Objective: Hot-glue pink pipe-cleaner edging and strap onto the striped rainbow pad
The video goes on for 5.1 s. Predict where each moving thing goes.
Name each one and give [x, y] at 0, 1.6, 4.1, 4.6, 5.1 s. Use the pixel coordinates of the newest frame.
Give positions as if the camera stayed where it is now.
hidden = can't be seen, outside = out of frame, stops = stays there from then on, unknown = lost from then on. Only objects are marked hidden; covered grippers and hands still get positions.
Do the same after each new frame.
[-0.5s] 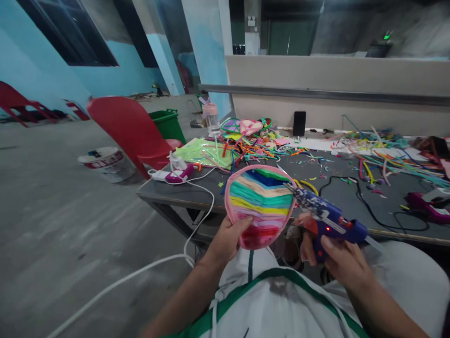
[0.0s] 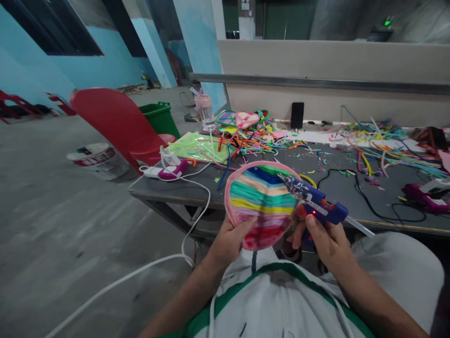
striped rainbow pad with pink edging: [262, 204] hidden [261, 206] [262, 202] [263, 183]
blue hot glue gun: hidden [311, 201] hidden [307, 202] [301, 186]

